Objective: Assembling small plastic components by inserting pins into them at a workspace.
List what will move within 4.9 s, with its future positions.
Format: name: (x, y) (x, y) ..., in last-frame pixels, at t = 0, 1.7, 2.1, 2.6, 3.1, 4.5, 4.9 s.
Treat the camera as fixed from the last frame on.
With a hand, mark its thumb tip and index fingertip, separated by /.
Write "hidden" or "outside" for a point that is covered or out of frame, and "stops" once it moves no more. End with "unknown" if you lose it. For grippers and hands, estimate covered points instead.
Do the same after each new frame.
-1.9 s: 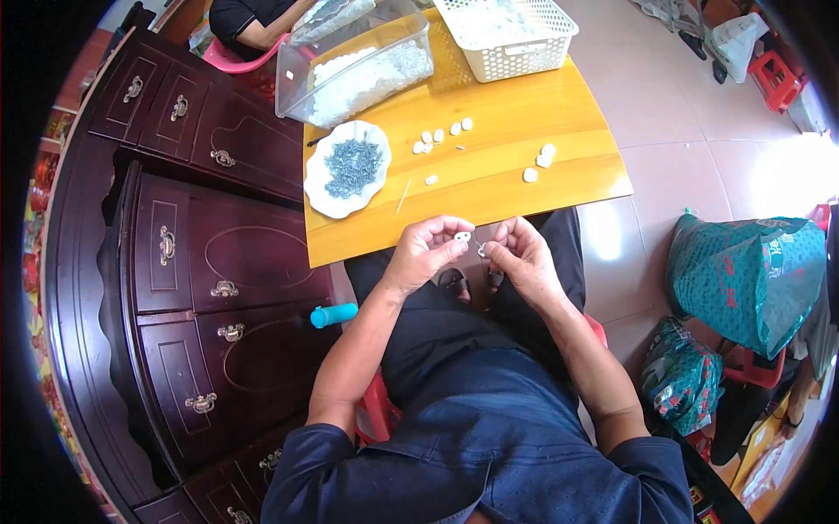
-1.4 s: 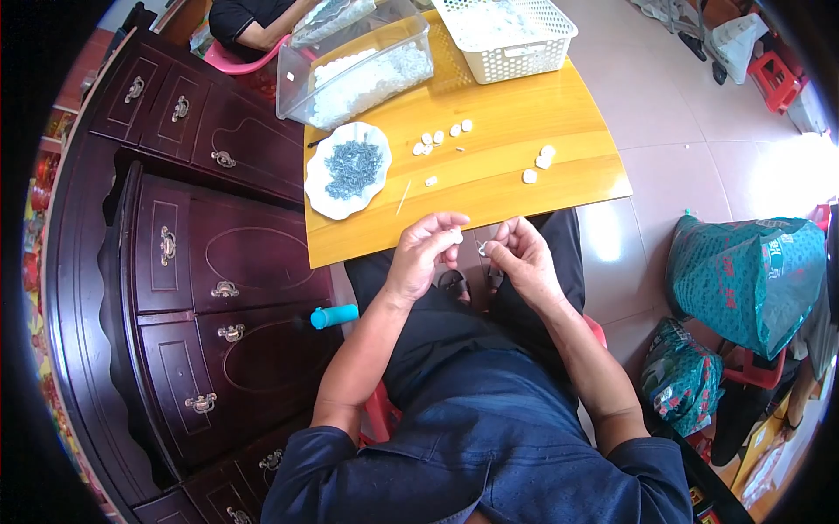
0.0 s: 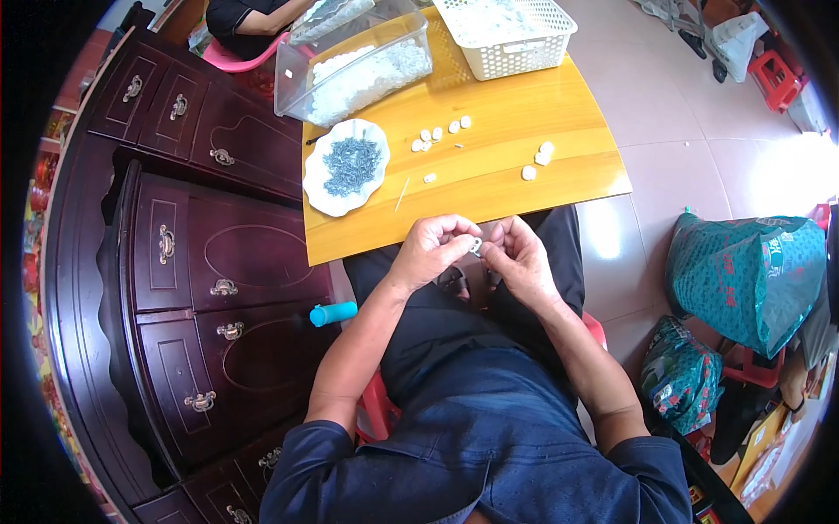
white round plastic housing: (475, 245) (479, 241) (483, 240) (489, 233) (511, 175) stops
left hand: (474, 240)/(479, 238) (482, 249)/(486, 230) (485, 247)/(487, 230) (490, 235)/(492, 223) (491, 188)/(489, 169) (418, 192)/(415, 197) (411, 234)/(413, 228)
right hand: (484, 247)/(490, 243) (493, 236)/(484, 240) (494, 236)/(487, 241) (500, 230)/(490, 233) (503, 230)/(497, 229) (493, 236)/(488, 236) (447, 198)/(440, 185)

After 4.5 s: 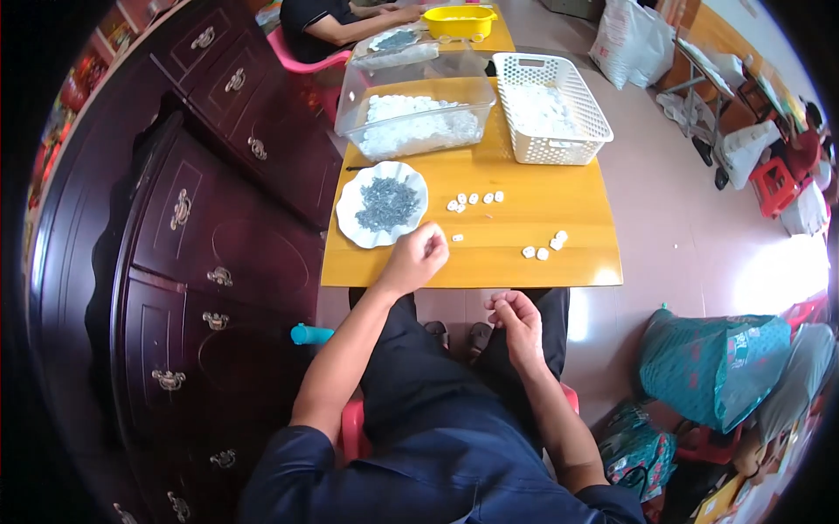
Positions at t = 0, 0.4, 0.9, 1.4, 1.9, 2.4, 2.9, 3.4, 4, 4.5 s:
small white plastic insert: (458, 237) (458, 237) (464, 265) (470, 293) (476, 321) (475, 323) (473, 324) (476, 319) stops
white round plastic housing: (452, 206) (452, 206) (452, 206) (452, 206) (452, 206) (452, 206) (452, 206) (452, 206) (452, 206) (459, 235)
left hand: (442, 247)/(438, 250) (425, 282)/(428, 277) (438, 294)/(442, 292) (438, 297)/(443, 293) (459, 311)/(468, 308) (466, 315)/(472, 305) (467, 317)/(473, 306) (468, 314)/(477, 297) (450, 214)/(446, 199) (445, 205)/(438, 208)
right hand: (499, 300)/(494, 299) (468, 258)/(465, 245) (462, 244)/(461, 242) (474, 292)/(472, 294) (483, 319)/(475, 316) (480, 321)/(482, 312) (478, 322)/(482, 314) (481, 318)/(489, 314) stops

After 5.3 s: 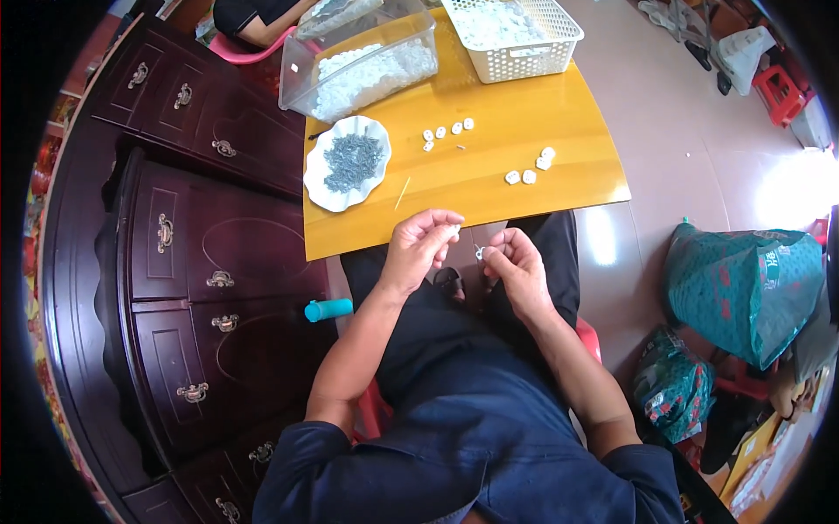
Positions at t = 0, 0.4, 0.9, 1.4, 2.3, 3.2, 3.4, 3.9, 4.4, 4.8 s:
small white plastic insert: (480, 252) (483, 252) (475, 257) (474, 259) (474, 263) (472, 266) (471, 267) (474, 261) hidden hidden
white round plastic housing: (455, 229) (459, 240) (458, 246) (464, 250) (470, 257) stops
left hand: (450, 226)/(458, 219) (458, 243)/(466, 236) (457, 241)/(464, 233) (461, 256)/(468, 238) (465, 259)/(477, 247) (468, 258)/(482, 250) (467, 257)/(480, 252) (475, 268)/(479, 240) (475, 267)/(478, 247) (474, 267)/(478, 247)
right hand: (487, 248)/(493, 243) (490, 247)/(495, 243) (483, 254)/(489, 248) (481, 257)/(486, 251) (479, 259)/(485, 253) (479, 257)/(474, 257) stops

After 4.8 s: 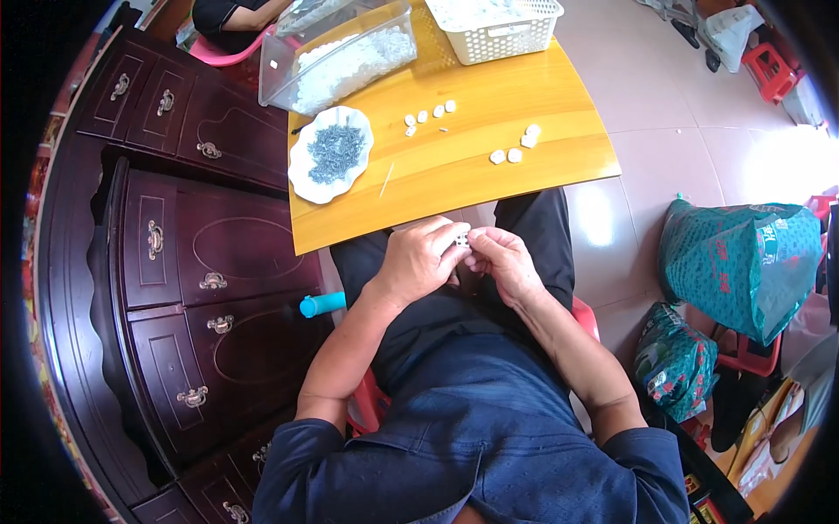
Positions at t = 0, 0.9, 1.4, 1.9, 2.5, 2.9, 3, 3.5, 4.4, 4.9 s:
white round plastic housing: (461, 240) (468, 228) (488, 161) (500, 146) stops
left hand: (462, 250)/(465, 229) (469, 233)/(472, 218) (483, 169)/(482, 157) (444, 133)/(442, 124) (467, 222)/(462, 219) (455, 250)/(452, 247) (450, 254)/(450, 250) (447, 263)/(442, 262) (437, 252)/(434, 253) (440, 253)/(434, 253)
right hand: (474, 233)/(465, 240) (481, 225)/(470, 233) (475, 230)/(467, 233) (474, 230)/(464, 234) (485, 225)/(473, 233) (470, 244)/(463, 257) (466, 248)/(460, 260) (458, 261)/(455, 272) (453, 165)/(459, 166) (449, 123)/(448, 118)

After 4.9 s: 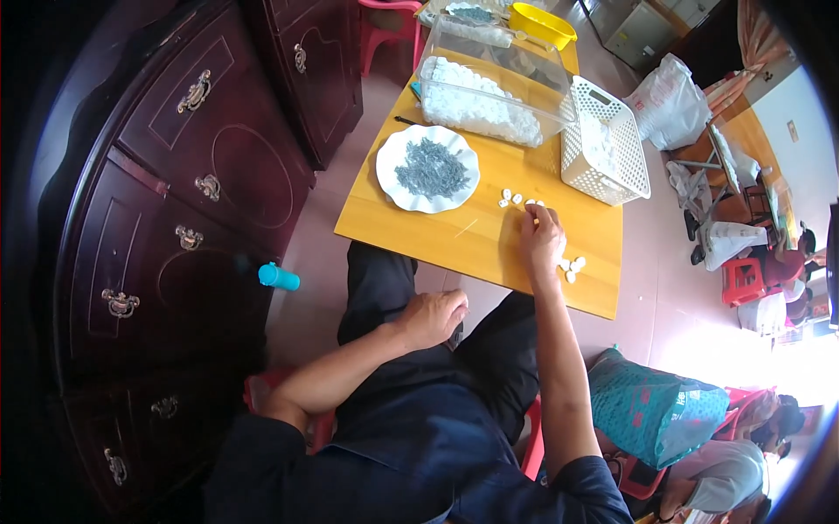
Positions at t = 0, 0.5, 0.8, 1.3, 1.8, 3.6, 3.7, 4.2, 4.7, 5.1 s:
small white plastic insert: (503, 203) (499, 216) (499, 235) (500, 270) (500, 306) (510, 309) stops
white round plastic housing: (507, 194) (507, 194) (507, 194) (507, 194) (507, 194) (507, 194) (507, 194) (505, 199) (517, 271) (510, 293)
left hand: (467, 309)/(459, 306) (466, 310)/(460, 307) (465, 312)/(458, 309) (463, 311)/(457, 310) (478, 291)/(472, 296) (497, 207)/(498, 192) (500, 195)/(497, 178) (497, 192)/(493, 189) (505, 272)/(507, 269) (500, 293)/(504, 286)
right hand: (528, 214)/(528, 209) (501, 225)/(501, 221) (497, 233)/(501, 232) (493, 235)/(504, 236) (502, 305)/(497, 298) (507, 307)/(514, 307) stops

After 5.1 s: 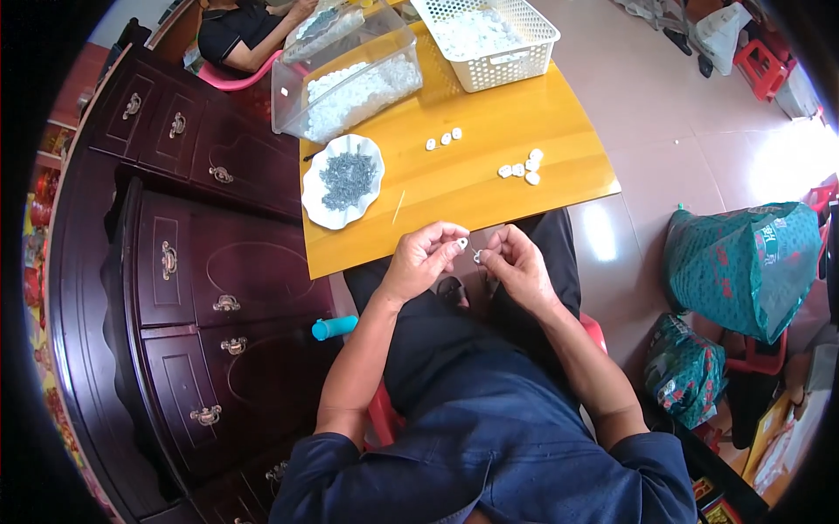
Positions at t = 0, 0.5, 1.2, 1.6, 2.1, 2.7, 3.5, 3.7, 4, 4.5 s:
left hand: (461, 245)/(464, 235) (468, 256)/(473, 243) (470, 259)/(474, 253) (464, 252)/(465, 241) (465, 256)/(470, 239) (472, 260)/(478, 244) stops

